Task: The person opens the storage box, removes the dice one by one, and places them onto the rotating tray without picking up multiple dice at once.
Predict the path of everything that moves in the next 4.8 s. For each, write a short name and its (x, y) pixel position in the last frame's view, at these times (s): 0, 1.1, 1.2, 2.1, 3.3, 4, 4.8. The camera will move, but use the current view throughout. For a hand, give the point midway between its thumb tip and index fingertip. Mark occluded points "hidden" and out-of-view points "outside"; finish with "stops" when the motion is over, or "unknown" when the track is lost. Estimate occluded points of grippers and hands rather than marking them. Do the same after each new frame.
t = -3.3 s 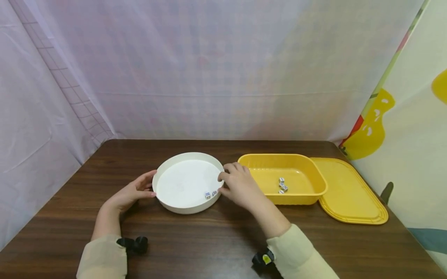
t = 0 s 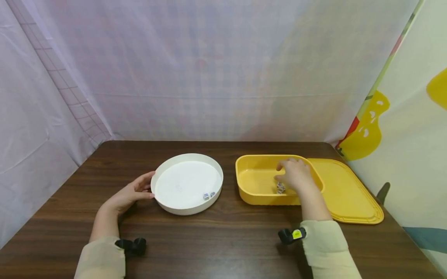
small white die: hidden (279, 180) (279, 180) (279, 178) (266, 169) (250, 172) (228, 174)
right hand: (281, 173) (285, 178) (285, 178) (284, 178) (271, 170) (256, 172) (235, 175)

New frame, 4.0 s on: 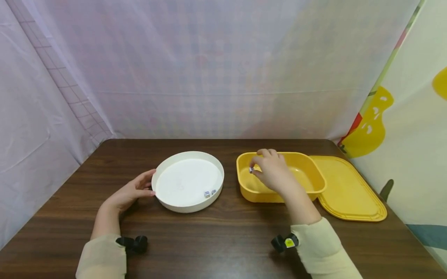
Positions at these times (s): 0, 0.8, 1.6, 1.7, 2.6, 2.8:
small white die: (251, 170) (229, 172) (220, 178) (219, 179) (216, 186) (217, 186)
right hand: (257, 170) (236, 173) (227, 178) stops

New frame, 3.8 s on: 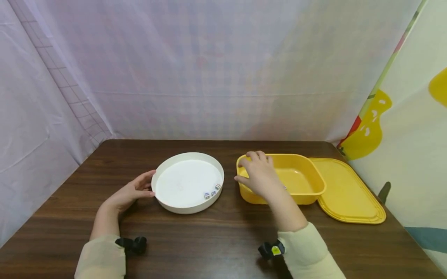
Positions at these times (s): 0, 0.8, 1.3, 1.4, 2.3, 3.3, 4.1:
small white die: (280, 185) (280, 185) (280, 185) (280, 185) hidden (280, 185) (272, 175)
right hand: (243, 172) (261, 171) (275, 173) (276, 174) (283, 180) (283, 184) (278, 175)

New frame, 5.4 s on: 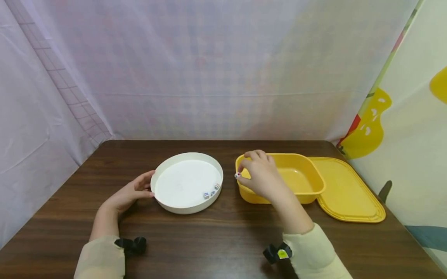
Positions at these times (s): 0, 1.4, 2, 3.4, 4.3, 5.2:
small white die: (237, 175) (206, 192) (200, 198) (194, 204) stops
right hand: (245, 175) (214, 191) (208, 195) (230, 179) (258, 167) (273, 169)

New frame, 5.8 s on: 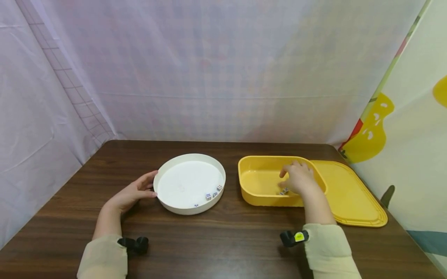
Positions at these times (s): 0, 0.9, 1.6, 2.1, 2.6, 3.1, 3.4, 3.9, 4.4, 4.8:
small white die: (286, 191) (285, 190) (285, 188) (284, 185) (278, 179) (265, 176) (258, 176) (245, 177) (229, 181) (221, 185)
right hand: (284, 179) (289, 189) (289, 189) (288, 186) (283, 179) (270, 176) (263, 175) (251, 177) (236, 181) (227, 185)

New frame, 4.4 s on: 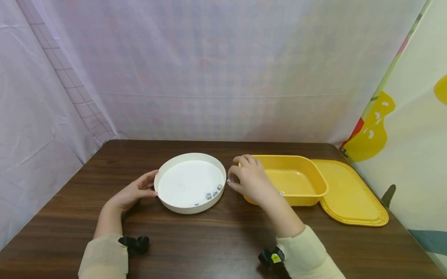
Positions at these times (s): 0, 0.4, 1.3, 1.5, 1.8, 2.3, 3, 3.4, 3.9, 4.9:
small white die: (229, 181) (221, 184) (208, 197) stops
right hand: (236, 180) (228, 184) (215, 196) (214, 196) (213, 196) (212, 196) (220, 189) (232, 179) (248, 171) (268, 170)

